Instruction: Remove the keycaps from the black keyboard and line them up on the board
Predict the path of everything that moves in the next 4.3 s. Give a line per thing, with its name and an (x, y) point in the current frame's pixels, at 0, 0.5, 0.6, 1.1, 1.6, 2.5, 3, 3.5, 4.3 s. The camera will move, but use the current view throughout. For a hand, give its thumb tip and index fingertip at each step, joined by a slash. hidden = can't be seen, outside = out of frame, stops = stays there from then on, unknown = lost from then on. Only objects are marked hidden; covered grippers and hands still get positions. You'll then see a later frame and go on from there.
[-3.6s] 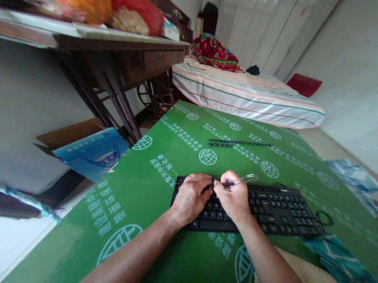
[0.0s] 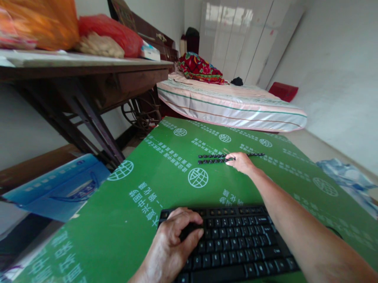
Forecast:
wire keycap puller with black handle: (232, 159) (240, 154) (245, 152) (257, 189) (244, 216) (216, 216) (223, 218) (219, 214) (223, 216)
left hand: (199, 230)/(202, 227) (199, 229)/(201, 226) (199, 228)/(201, 225) (200, 228)/(203, 227) (194, 220)/(199, 221) (193, 219)/(195, 217) (196, 221)/(199, 219) (197, 223)/(201, 221) (209, 227)/(216, 223)
right hand: (227, 163)/(225, 159) (231, 152)/(231, 159) (236, 148)/(234, 157) (246, 187)/(243, 186) (228, 223)/(228, 219) (207, 224)/(208, 231) (207, 226)/(212, 228) (210, 216)/(214, 221) (216, 217)/(218, 221)

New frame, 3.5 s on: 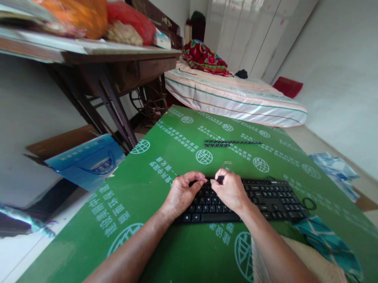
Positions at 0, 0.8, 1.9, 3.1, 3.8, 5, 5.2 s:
wire keycap puller with black handle: (220, 179) (223, 180) (228, 180) (223, 174) (235, 145) stops
black keycap: hidden hidden (212, 180) (210, 175) (229, 146) stops
left hand: (204, 182)/(206, 182) (212, 188)/(217, 186) (213, 183)/(217, 181) (211, 180)/(207, 180) (210, 183)/(208, 184) stops
right hand: (213, 181)/(216, 184) (218, 181)/(219, 183) (218, 177)/(223, 183) (216, 176)/(213, 176) (231, 148)/(229, 145) stops

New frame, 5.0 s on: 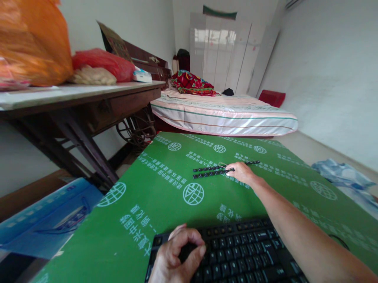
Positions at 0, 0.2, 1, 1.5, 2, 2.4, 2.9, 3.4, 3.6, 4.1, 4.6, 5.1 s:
wire keycap puller with black handle: (231, 170) (231, 170) (245, 167) (280, 216) (258, 241) (234, 235) (224, 236) (220, 233) (223, 232) (229, 237) (236, 232) (239, 236)
left hand: (204, 246)/(202, 249) (203, 246)/(201, 249) (202, 248)/(203, 239) (220, 277)/(211, 226) outside/(210, 228) (206, 279)/(202, 234) (203, 282)/(199, 236) (204, 282)/(199, 238) (201, 282)/(197, 246) (219, 257)/(220, 245) (222, 254)/(223, 244) (216, 255)/(222, 249)
right hand: (227, 175)/(225, 171) (227, 175)/(225, 171) (235, 163)/(233, 169) (270, 203)/(263, 216) (235, 241)/(241, 251) (213, 236)/(222, 247) (204, 236)/(223, 256) (203, 236)/(217, 249) (206, 240)/(217, 247) (218, 238)/(221, 241) (222, 233)/(228, 239) (218, 232)/(228, 244)

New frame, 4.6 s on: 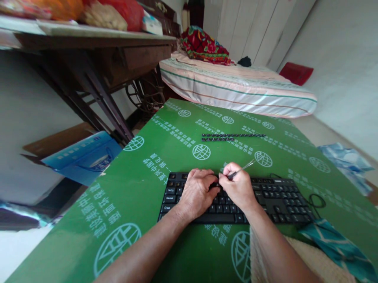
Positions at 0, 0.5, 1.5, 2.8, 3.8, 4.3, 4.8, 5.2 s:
wire keycap puller with black handle: (232, 175) (234, 176) (222, 181) (237, 137) (237, 137) (259, 127) (243, 176) (233, 175)
black keycap: hidden (217, 183) (212, 176) (233, 139) (233, 138) (237, 138) stops
left hand: (218, 189)/(220, 184) (215, 188)/(220, 184) (211, 178)/(210, 179) (208, 182)/(210, 180) (208, 183)/(210, 180) (209, 180)/(212, 180) (209, 176)/(212, 178) (210, 178)/(213, 181)
right hand: (220, 176)/(225, 179) (219, 172)/(225, 181) (213, 182)/(207, 180) (234, 142)/(232, 138) (234, 142)/(232, 137) (251, 117)/(252, 132) (227, 173)/(227, 179) (216, 181)/(220, 184)

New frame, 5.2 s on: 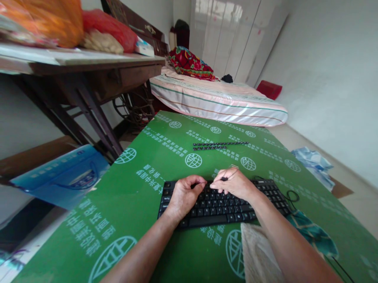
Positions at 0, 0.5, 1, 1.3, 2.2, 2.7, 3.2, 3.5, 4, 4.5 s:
wire keycap puller with black handle: (224, 179) (217, 178) (220, 178) (221, 179) (224, 182) (231, 180) (236, 180) (233, 182) (223, 184) (220, 178)
black keycap: hidden hidden hidden hidden hidden (217, 189) (213, 186) (210, 184) (209, 183) (210, 181)
left hand: (204, 184)/(207, 187) (205, 185)/(207, 189) (205, 185)/(208, 189) (205, 186)/(208, 189) (213, 194)/(216, 189) (215, 194)/(218, 189) (213, 191)/(214, 184) (213, 188)/(211, 184) (210, 187)/(207, 183) (211, 187)/(207, 182)
right hand: (209, 185)/(213, 188) (206, 189)/(210, 191) (207, 185)/(213, 187) (211, 183)/(214, 186) (218, 184)/(221, 185) (218, 179)/(225, 183) (223, 175)/(227, 184) (224, 177)/(220, 182) (216, 188)/(207, 188) (214, 183)/(209, 182)

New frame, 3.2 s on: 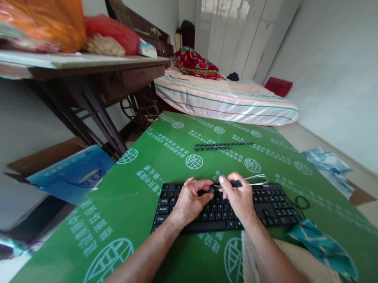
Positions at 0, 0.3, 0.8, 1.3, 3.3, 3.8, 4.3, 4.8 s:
wire keycap puller with black handle: (236, 184) (233, 187) (223, 187) (220, 181) (233, 146) (241, 134) (220, 176) (220, 186)
black keycap: (212, 189) (209, 188) (208, 186) (209, 184) (230, 147) stops
left hand: (212, 195)/(214, 187) (212, 192)/(211, 188) (209, 191)/(206, 186) (210, 191)/(206, 186) unknown
right hand: (222, 179)/(227, 188) (224, 181)/(219, 186) (215, 192)/(206, 192) (214, 186)/(209, 185) (231, 151)/(229, 147) (235, 130)/(233, 136) (227, 159)/(218, 173) (213, 181)/(215, 186)

